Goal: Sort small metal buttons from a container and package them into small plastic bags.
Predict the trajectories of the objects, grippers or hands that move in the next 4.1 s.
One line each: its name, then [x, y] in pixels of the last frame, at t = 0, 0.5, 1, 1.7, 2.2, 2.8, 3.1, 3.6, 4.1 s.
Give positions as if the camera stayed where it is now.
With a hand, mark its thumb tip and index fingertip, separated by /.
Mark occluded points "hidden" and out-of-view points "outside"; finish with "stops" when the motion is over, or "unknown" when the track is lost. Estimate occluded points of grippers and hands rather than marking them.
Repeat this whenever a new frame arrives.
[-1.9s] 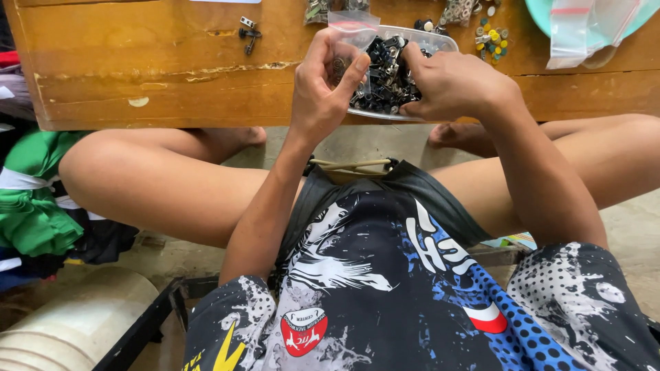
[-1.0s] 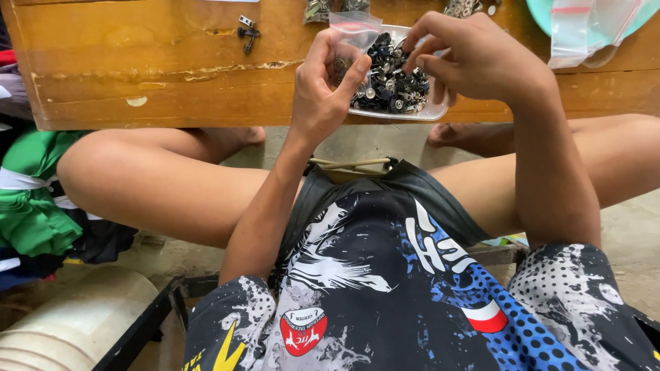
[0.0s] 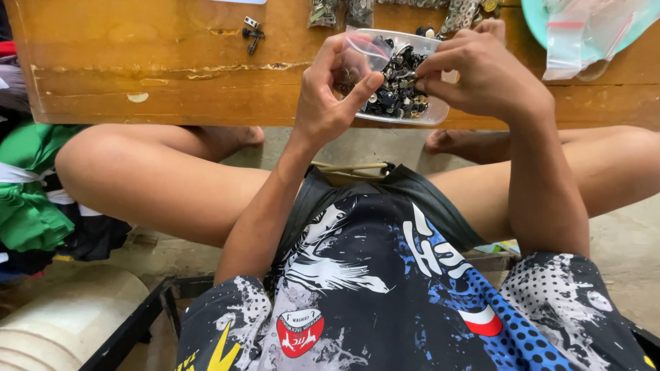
small clear zip bag with brass buttons: [359, 61] [373, 76] [391, 86] [388, 78] [391, 79] [394, 83] [390, 82] [393, 80] [380, 72]
small metal button: hidden [424, 64] [412, 77] hidden hidden hidden hidden hidden hidden
small metal button: hidden hidden hidden hidden [428, 102] [416, 85] [407, 72] [407, 70] hidden
left hand: [382, 75]/[371, 47] [381, 77]/[383, 71] [397, 91]/[398, 73] [380, 79]/[387, 75] [385, 79]/[392, 72] [385, 81]/[396, 70] [384, 82]/[395, 68] [385, 81]/[395, 72] [373, 67]/[382, 66]
right hand: [418, 85]/[424, 88] [429, 63]/[432, 65] [416, 74]/[417, 74] [430, 147]/[437, 108] [422, 108]/[428, 107] [422, 64]/[411, 44] [408, 73]/[411, 67] [409, 78]/[415, 73] [410, 71]/[397, 58]

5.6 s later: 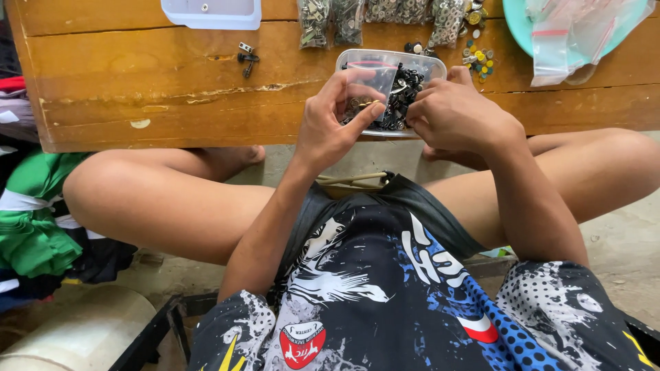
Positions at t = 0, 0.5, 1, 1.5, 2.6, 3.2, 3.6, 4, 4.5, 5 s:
small clear zip bag with brass buttons: [367, 92] [368, 90] [368, 90] [370, 91] [386, 100] [379, 96] stops
left hand: [384, 106]/[374, 77] [382, 104]/[374, 77] [382, 105]/[376, 77] [383, 106]/[376, 80] [388, 110]/[389, 95] [373, 102]/[383, 96] stops
right hand: [420, 123]/[427, 136] [417, 133]/[416, 141] [409, 142]/[414, 140] [419, 145]/[413, 138] [408, 85]/[413, 82] [411, 105]/[416, 112] [432, 150]/[414, 134] [422, 142]/[405, 128] [426, 140]/[416, 128] [427, 145]/[426, 132]

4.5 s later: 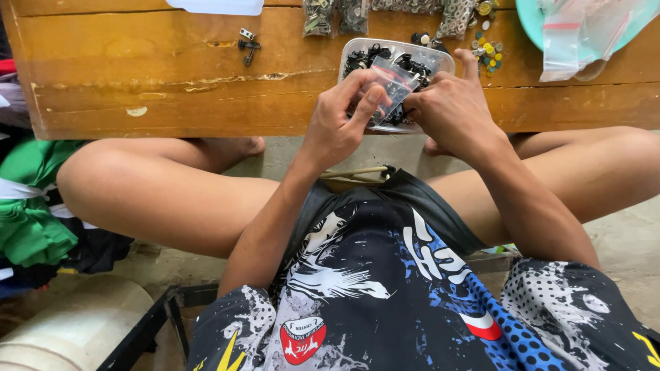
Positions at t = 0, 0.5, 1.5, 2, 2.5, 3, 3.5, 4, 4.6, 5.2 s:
small clear zip bag with brass buttons: [388, 87] [390, 88] [392, 87] [392, 88] [393, 95] [394, 95] [392, 97] [392, 97] [378, 94] [363, 70]
left hand: [380, 91]/[389, 91] [381, 93]/[390, 88] [384, 93]/[391, 89] [382, 91]/[393, 86] [381, 96]/[395, 85] [380, 95]/[393, 94] [379, 96]/[394, 96] [379, 94]/[393, 91] [396, 113]/[396, 77] [380, 87]/[371, 65]
right hand: [430, 134]/[420, 122] [432, 140]/[431, 127] [425, 121]/[419, 128] [428, 143]/[420, 131] [392, 78]/[405, 75] [392, 77]/[408, 78] [387, 81]/[405, 77] [396, 75]/[403, 78] [400, 85]/[402, 83] [390, 98]/[405, 59]

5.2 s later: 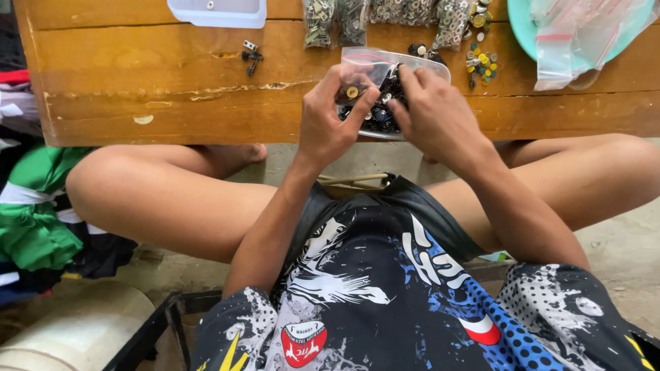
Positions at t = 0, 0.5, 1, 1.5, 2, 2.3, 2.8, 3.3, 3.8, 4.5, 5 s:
small clear zip bag with brass buttons: [361, 76] [364, 84] [361, 83] [362, 90] [364, 91] [354, 88] [356, 86] [360, 91] [360, 89] [366, 91] [370, 94]
left hand: [377, 92]/[368, 71] [378, 90]/[377, 85] [372, 82]/[377, 73] [372, 87]/[378, 77] [376, 86]/[381, 83] [361, 90]/[368, 86] [362, 90]/[372, 88] [366, 91]/[375, 91] [368, 90]/[376, 91] [374, 96]/[364, 96] [375, 101]/[375, 94]
right hand: [388, 103]/[402, 66] [441, 151]/[419, 111] [423, 109]/[403, 94] [405, 96]/[400, 73] [402, 111]/[396, 94] [388, 130]/[374, 113] [437, 92]/[431, 93] [427, 92]/[418, 82] [426, 99]/[413, 77] [404, 100]/[398, 96] [401, 100]/[395, 84]

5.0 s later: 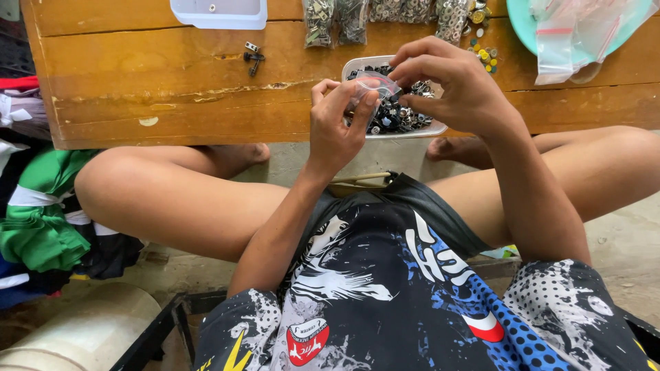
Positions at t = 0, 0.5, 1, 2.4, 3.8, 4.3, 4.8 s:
left hand: [374, 99]/[374, 92] [385, 102]/[390, 80] [384, 102]/[388, 87] stops
right hand: [401, 98]/[394, 82] [394, 82]/[400, 77] [399, 85]/[395, 78] [412, 98]/[408, 90] [435, 89]/[435, 90] [442, 160]/[425, 92] [413, 91]/[408, 88]

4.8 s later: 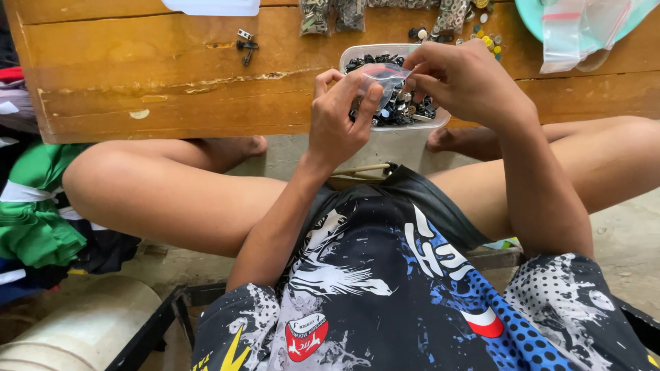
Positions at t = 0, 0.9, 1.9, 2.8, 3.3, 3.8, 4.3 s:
small clear zip bag with brass buttons: [381, 85] [378, 89] [375, 90] [379, 85] [390, 94] stops
small metal button: hidden hidden hidden hidden [404, 72] [398, 88] hidden
left hand: [380, 91]/[385, 75] [385, 95]/[381, 70] [375, 93]/[378, 78] [376, 88]/[378, 72] [384, 97]/[390, 75] [388, 100]/[392, 84] [397, 133]/[394, 97]
right hand: [414, 78]/[409, 75] [413, 71]/[418, 71] [431, 94]/[441, 85] [432, 86]/[431, 85] [410, 72]/[406, 69] [402, 86]/[398, 87] [408, 82]/[412, 81]

